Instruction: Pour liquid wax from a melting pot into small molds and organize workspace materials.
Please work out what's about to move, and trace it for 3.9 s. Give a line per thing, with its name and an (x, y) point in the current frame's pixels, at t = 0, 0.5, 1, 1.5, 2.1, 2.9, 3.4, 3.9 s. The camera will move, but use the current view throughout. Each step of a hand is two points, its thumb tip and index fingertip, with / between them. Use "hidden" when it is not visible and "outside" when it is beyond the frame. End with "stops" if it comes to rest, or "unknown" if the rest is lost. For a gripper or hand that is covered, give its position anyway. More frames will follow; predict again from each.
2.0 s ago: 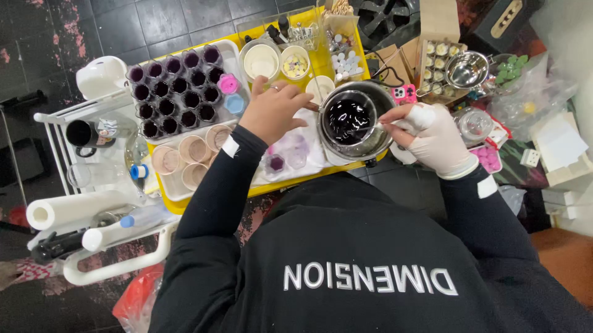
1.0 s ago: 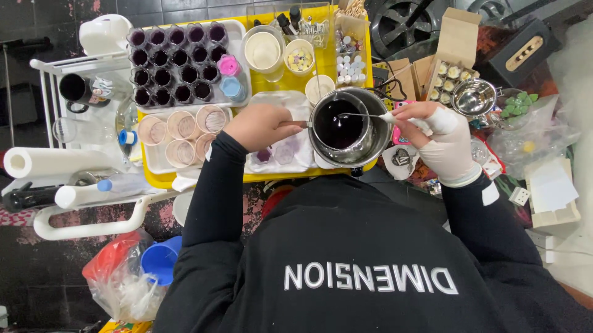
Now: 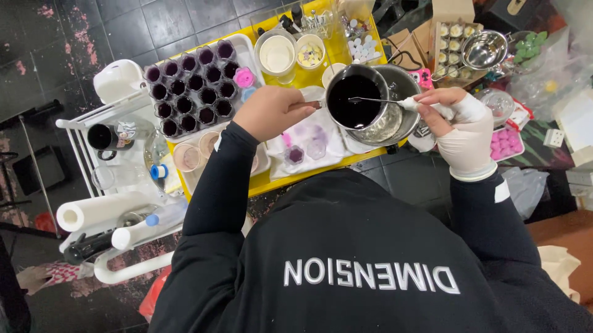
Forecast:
small steel melting pot with handle: (356, 97) (322, 101) (324, 108) (328, 106) (328, 108) (329, 110) (330, 109) (333, 105)
thin metal stirring spoon with white-wrapped handle: (397, 103) (364, 105) (343, 113) (350, 122) (345, 123) (333, 134) (332, 131) (347, 117)
left hand: (311, 110)/(297, 112) (281, 118)/(271, 117) (293, 125)/(285, 124) (299, 120)/(291, 119) (304, 123)/(289, 128) (304, 126)/(293, 130) stops
right hand: (421, 107)/(426, 104) (379, 114)/(383, 106) (350, 126)/(346, 119) (351, 135)/(347, 127) (345, 136)/(341, 125) (336, 149)/(328, 141) (333, 143)/(327, 134) (353, 137)/(352, 131)

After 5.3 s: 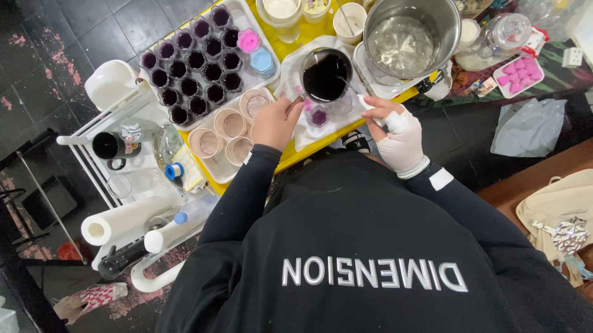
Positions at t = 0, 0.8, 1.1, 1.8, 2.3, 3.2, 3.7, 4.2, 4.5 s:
small steel melting pot with handle: (326, 75) (327, 75) (327, 74) (330, 73) (330, 73) (321, 76) (316, 84) stops
left hand: (302, 105)/(291, 112) (303, 107)/(290, 116) (303, 107)/(290, 116) (305, 106)/(293, 114) (305, 108)/(292, 116) (295, 108)/(285, 116) (291, 115)/(281, 122) stops

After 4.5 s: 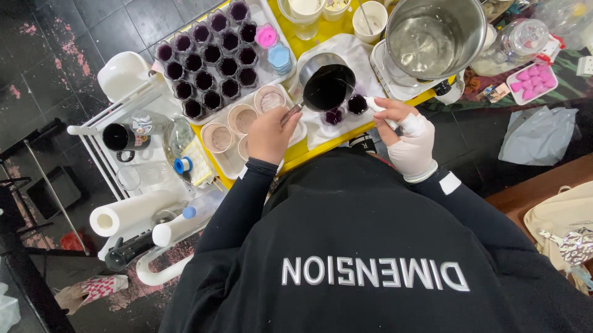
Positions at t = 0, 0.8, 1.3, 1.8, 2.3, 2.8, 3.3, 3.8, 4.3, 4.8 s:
small steel melting pot with handle: (327, 82) (326, 82) (327, 80) (336, 86) (339, 96) (298, 102) (229, 49) (216, 0) outside outside
thin metal stirring spoon with white-wrapped handle: (367, 100) (368, 99) (369, 96) (377, 95) (377, 94) (335, 93) (268, 34) outside outside outside
left hand: (299, 116)/(289, 119) (298, 116)/(286, 122) (300, 110)/(292, 117) (305, 113)/(297, 123) (307, 127)/(300, 134) (267, 140)/(270, 141) (207, 90)/(208, 98) (202, 42)/(202, 51) (205, 34)/(205, 45) (202, 37)/(201, 46)
right hand: (377, 121)/(378, 117) (378, 121)/(378, 117) (379, 117)/(381, 112) (392, 113)/(397, 107) (401, 97)/(404, 89) (365, 89)/(366, 80) (298, 34)/(297, 25) outside outside (251, 3)/outside

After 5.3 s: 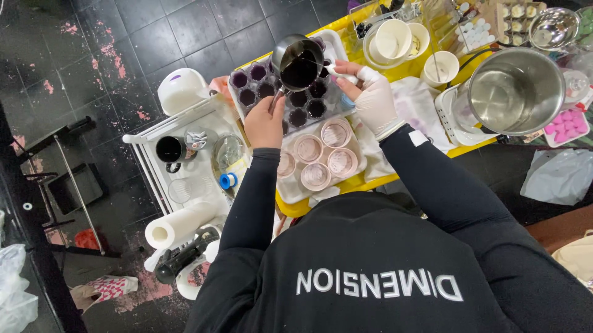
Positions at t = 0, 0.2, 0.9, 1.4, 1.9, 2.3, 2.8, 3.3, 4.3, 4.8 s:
small steel melting pot with handle: (298, 61) (298, 61) (300, 60) (299, 62) (282, 63) (273, 72) (281, 74) (279, 71) (270, 51) (281, 48)
thin metal stirring spoon with white-wrapped handle: (332, 69) (331, 69) (332, 68) (332, 70) (317, 72) (314, 80) (317, 80) (319, 75) (314, 60) (321, 62)
left hand: (283, 98)/(277, 102) (282, 98)/(277, 103) (283, 98)/(277, 101) (282, 97)/(278, 105) (265, 100)/(260, 105) (261, 107)/(256, 108) (267, 111)/(259, 115) (264, 107)/(259, 111) (259, 87)/(255, 92) (268, 85)/(263, 87)
right hand: (341, 81)/(336, 70) (341, 81)/(337, 70) (342, 81)/(338, 70) (343, 82)/(338, 70) (333, 83)/(328, 72) (326, 89)/(322, 78) (329, 90)/(325, 79) (334, 86)/(330, 74) (328, 70)/(323, 58) (334, 73)/(330, 62)

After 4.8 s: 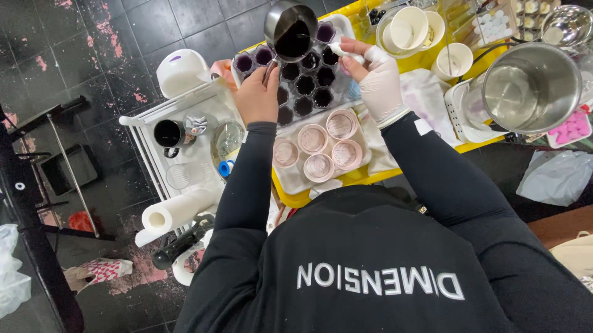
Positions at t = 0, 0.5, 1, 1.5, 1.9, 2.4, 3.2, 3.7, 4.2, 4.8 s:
small steel melting pot with handle: (291, 31) (295, 31) (294, 27) (291, 28) (310, 23) (318, 27) (315, 25) (304, 19) (303, 13) (306, 8)
thin metal stirring spoon with white-wrapped handle: (333, 46) (337, 48) (338, 47) (340, 47) (349, 36) (352, 40) (351, 38) stops
left hand: (276, 69)/(270, 72) (279, 68)/(271, 71) (279, 67)/(271, 72) (276, 65)/(270, 73) (292, 59)/(286, 62) (300, 64)/(291, 66) (296, 64)/(289, 66) (287, 55)/(280, 59) (288, 49)/(282, 54) (292, 46)/(282, 49)
right hand: (346, 59)/(342, 47) (350, 60)/(347, 48) (352, 60)/(348, 47) (354, 57)/(350, 43) (367, 48)/(364, 34) (366, 54)/(363, 39) (366, 54)/(363, 41) (371, 49)/(369, 36) (365, 51)/(363, 36) (367, 54)/(364, 41)

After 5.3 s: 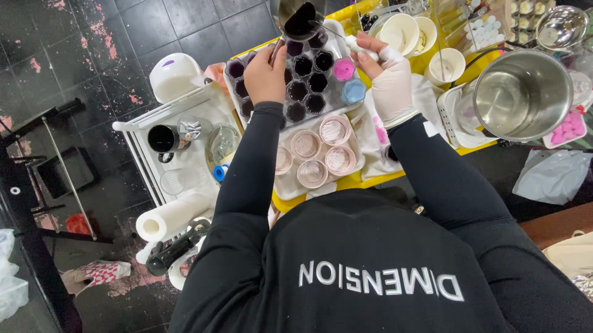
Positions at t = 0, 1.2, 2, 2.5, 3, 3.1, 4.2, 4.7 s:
small steel melting pot with handle: (297, 13) (265, 22) (266, 20) (258, 21) (247, 32) (248, 32) (254, 26) (231, 31)
thin metal stirring spoon with white-wrapped handle: (348, 40) (316, 44) (315, 46) (312, 45) (304, 51) (304, 52) (308, 52) (294, 50)
left hand: (283, 48)/(276, 50) (257, 63)/(251, 65) (257, 62)/(250, 63) (249, 60)/(245, 63) (241, 73)/(236, 76) (241, 73)/(237, 76) (246, 65)/(240, 67) (226, 72)/(221, 74)
right hand: (362, 55)/(359, 41) (331, 60)/(326, 49) (332, 61)/(326, 50) (331, 59)/(326, 47) (321, 63)/(315, 53) (321, 63)/(315, 54) (325, 64)/(319, 53) (312, 62)/(306, 52)

